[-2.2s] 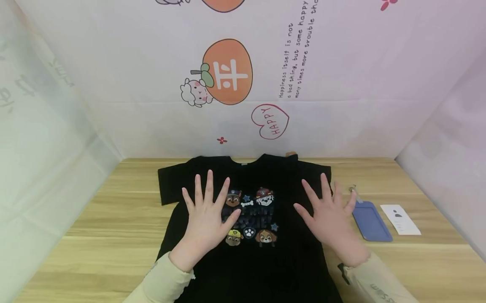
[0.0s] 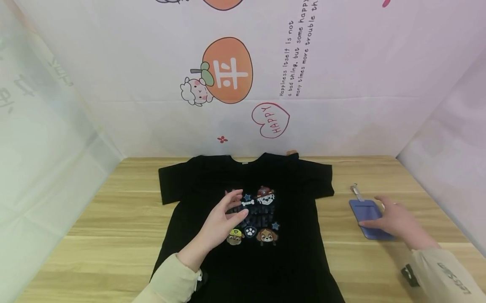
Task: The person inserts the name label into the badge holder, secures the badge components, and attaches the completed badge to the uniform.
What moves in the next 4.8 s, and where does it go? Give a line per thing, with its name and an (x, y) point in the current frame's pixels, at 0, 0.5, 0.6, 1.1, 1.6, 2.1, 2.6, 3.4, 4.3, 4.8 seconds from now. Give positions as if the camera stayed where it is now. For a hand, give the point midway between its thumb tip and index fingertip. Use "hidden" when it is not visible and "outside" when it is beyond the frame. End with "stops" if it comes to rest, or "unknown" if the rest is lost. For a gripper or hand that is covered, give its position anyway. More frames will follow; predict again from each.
blue plastic badge holder: (371, 220) (369, 218) (370, 217) (367, 220) (358, 217) (338, 207) (313, 201) (293, 205) (287, 209) (281, 215)
clear badge strap with metal safety pin: (356, 192) (355, 192) (355, 191) (358, 194) (357, 193) (336, 179) (314, 173) (295, 172) (299, 177) (300, 185)
left hand: (250, 200) (261, 199) (263, 199) (275, 199) (282, 198) (288, 197) (290, 199) (291, 203) (280, 202) (275, 206)
right hand: (374, 210) (372, 208) (372, 208) (371, 206) (369, 199) (347, 190) (325, 185) (307, 186) (318, 187) (326, 186)

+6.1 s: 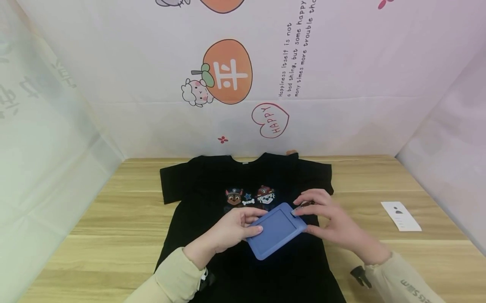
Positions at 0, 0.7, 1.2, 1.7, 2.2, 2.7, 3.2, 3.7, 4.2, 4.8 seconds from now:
blue plastic badge holder: (276, 231) (278, 233) (277, 229) (273, 221) (272, 220) (267, 223) (265, 224) (259, 216) stops
clear badge strap with metal safety pin: (300, 209) hidden hidden hidden hidden hidden (302, 237) (298, 224) (296, 221) (290, 219)
left hand: (270, 220) (274, 224) (268, 217) (261, 204) (263, 206) (265, 213) (263, 209) (257, 203) (255, 201) (254, 200)
right hand: (301, 222) (305, 225) (304, 222) (298, 218) (294, 219) (290, 219) (293, 213) (304, 204) (303, 210) (296, 221)

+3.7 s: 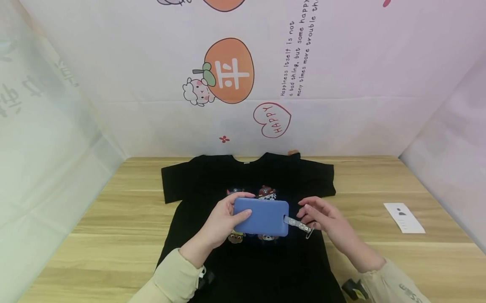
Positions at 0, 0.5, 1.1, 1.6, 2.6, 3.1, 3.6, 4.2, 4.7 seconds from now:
blue plastic badge holder: (260, 216) (259, 215) (258, 215) (257, 216) (259, 214) (259, 223) (258, 229) (259, 222) (260, 222)
clear badge strap with metal safety pin: (299, 225) (297, 222) (291, 220) (287, 219) (276, 211) (270, 215) (266, 217) stops
left hand: (258, 203) (256, 201) (255, 201) (255, 202) (266, 210) (268, 211) (270, 213) (267, 213) (272, 212)
right hand: (306, 205) (305, 211) (298, 222) (295, 221) (285, 211) (276, 216) (273, 224) (271, 225) (269, 225)

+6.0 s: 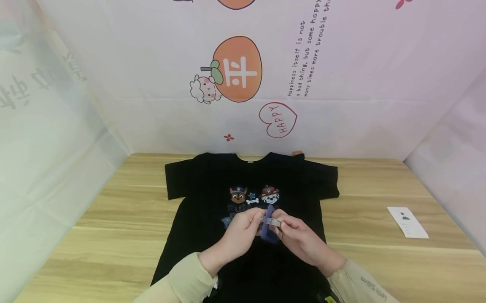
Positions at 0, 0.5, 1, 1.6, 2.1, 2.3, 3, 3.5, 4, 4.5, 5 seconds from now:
blue plastic badge holder: (267, 227) (266, 221) (263, 213) (258, 217) (261, 217) (261, 217) (262, 224) (261, 227) (256, 224) (250, 222) (244, 220)
clear badge strap with metal safety pin: (275, 222) (276, 216) (279, 211) (281, 211) (287, 209) (290, 209) (293, 214) (293, 217) (291, 213) stops
left hand: (275, 216) (272, 207) (270, 207) (267, 204) (263, 208) (261, 209) (256, 216) (256, 217) (252, 214) (245, 212) (241, 211)
right hand: (280, 227) (284, 220) (291, 217) (295, 216) (298, 213) (301, 212) (301, 211) (302, 214) (302, 213) (305, 212) (305, 208)

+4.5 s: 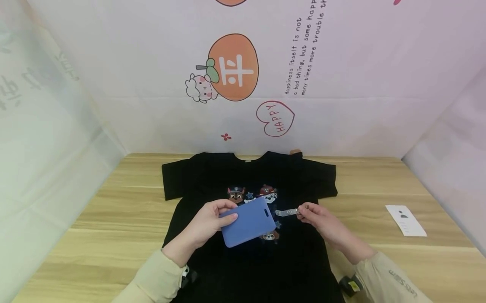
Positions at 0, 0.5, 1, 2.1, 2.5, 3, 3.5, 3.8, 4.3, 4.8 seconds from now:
blue plastic badge holder: (247, 222) (242, 221) (242, 220) (245, 223) (246, 223) (247, 223) (248, 224) (249, 224) (253, 226) (256, 227)
left hand: (242, 212) (238, 212) (238, 212) (241, 214) (242, 214) (243, 214) (243, 215) (244, 215) (248, 215) (251, 217)
right hand: (302, 212) (303, 208) (299, 214) (296, 210) (295, 209) (294, 206) (298, 198) (301, 197) (299, 202) (294, 204)

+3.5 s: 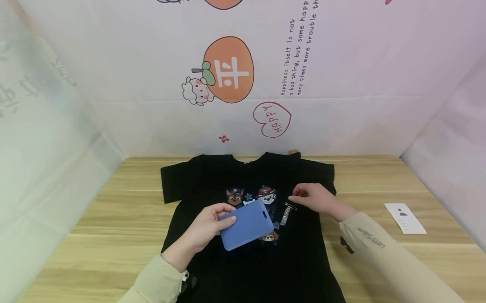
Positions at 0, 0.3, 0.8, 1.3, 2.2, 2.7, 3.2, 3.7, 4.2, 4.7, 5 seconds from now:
blue plastic badge holder: (246, 225) (247, 225) (251, 226) (254, 228) (257, 229) stops
left hand: (241, 216) (242, 216) (246, 216) (249, 218) stops
right hand: (296, 198) (299, 197) (297, 202) (292, 204) (282, 212) (278, 215) (279, 217) (283, 217) (286, 217) stops

